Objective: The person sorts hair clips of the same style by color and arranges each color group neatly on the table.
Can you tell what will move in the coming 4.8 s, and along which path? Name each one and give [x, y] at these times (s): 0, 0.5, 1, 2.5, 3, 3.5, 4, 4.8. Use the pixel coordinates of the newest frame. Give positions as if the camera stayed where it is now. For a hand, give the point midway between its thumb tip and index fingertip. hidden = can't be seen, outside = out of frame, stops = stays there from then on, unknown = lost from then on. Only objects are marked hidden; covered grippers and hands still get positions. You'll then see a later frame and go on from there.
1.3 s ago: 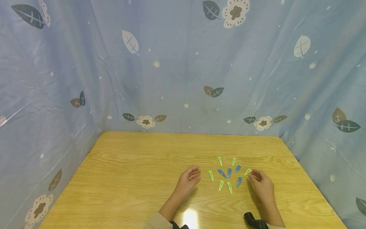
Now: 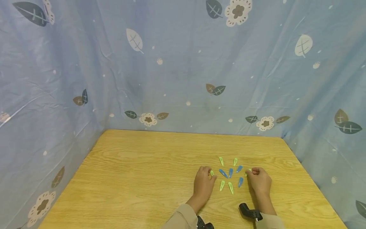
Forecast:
light green snap hair clip: [212, 173] [210, 172] [211, 172] [170, 158] [169, 159] [170, 161] stops
light green snap hair clip: [249, 171] [251, 170] [251, 170] [251, 171] [251, 171] [251, 171] [251, 171] [239, 167]
left hand: [216, 175] [213, 174] [212, 173] [171, 159] stops
right hand: [252, 173] [254, 173] [255, 172] [255, 174] [255, 173] [255, 173] [255, 173] [241, 167]

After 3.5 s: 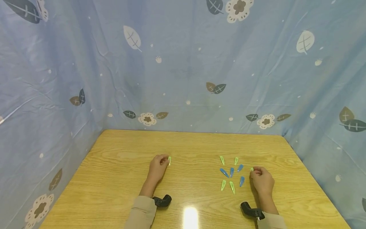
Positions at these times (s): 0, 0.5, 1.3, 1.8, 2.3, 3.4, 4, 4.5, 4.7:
light green snap hair clip: [252, 170] [252, 170] [239, 165] [217, 165] [193, 164] [174, 160] stops
right hand: [256, 172] [256, 171] [242, 165] [219, 164] [195, 163] [176, 160] stops

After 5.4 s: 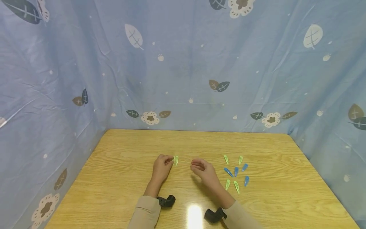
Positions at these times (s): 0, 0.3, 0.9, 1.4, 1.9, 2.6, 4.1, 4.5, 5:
light green snap hair clip: [237, 186] [237, 186] [237, 186] [237, 186] [236, 184] [236, 182] [211, 170] [198, 164] [185, 163]
right hand: [193, 165] [208, 171] [238, 179] [242, 183] [239, 185] [238, 184] [212, 169] [199, 163] [187, 162]

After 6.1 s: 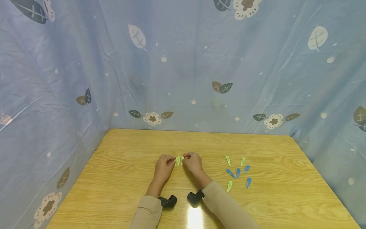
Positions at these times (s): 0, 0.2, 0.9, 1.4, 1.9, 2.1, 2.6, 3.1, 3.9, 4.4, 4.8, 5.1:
light green snap hair clip: [230, 186] [230, 186] [230, 186] [230, 186] [230, 186] [230, 186] [230, 186] [230, 186] [231, 183] [229, 182] [228, 182] [223, 180]
right hand: [184, 160] [184, 160] [184, 160] [185, 163] [201, 171] [212, 174] [235, 183] [234, 185] [234, 185] [230, 181] [230, 181] [225, 178]

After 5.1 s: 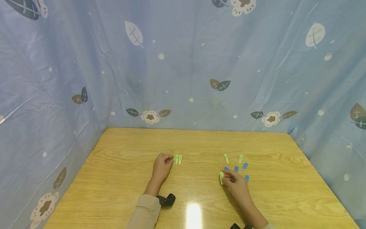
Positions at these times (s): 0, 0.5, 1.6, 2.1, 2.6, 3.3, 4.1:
light green snap hair clip: [221, 177] [204, 170] [185, 159] stops
right hand: [223, 176] [206, 168] [186, 159] [185, 159] [185, 159] [190, 160] [235, 158]

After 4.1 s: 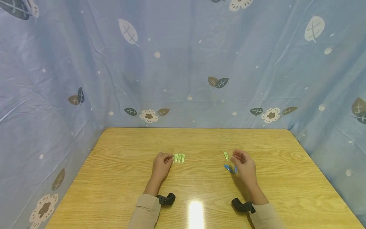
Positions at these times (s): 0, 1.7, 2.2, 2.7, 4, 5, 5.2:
light green snap hair clip: hidden [243, 154] [247, 151] [246, 150] [203, 154] [189, 156] [188, 156]
right hand: [235, 156] [246, 157] [250, 152] [248, 151] [206, 155] [191, 160] [191, 159]

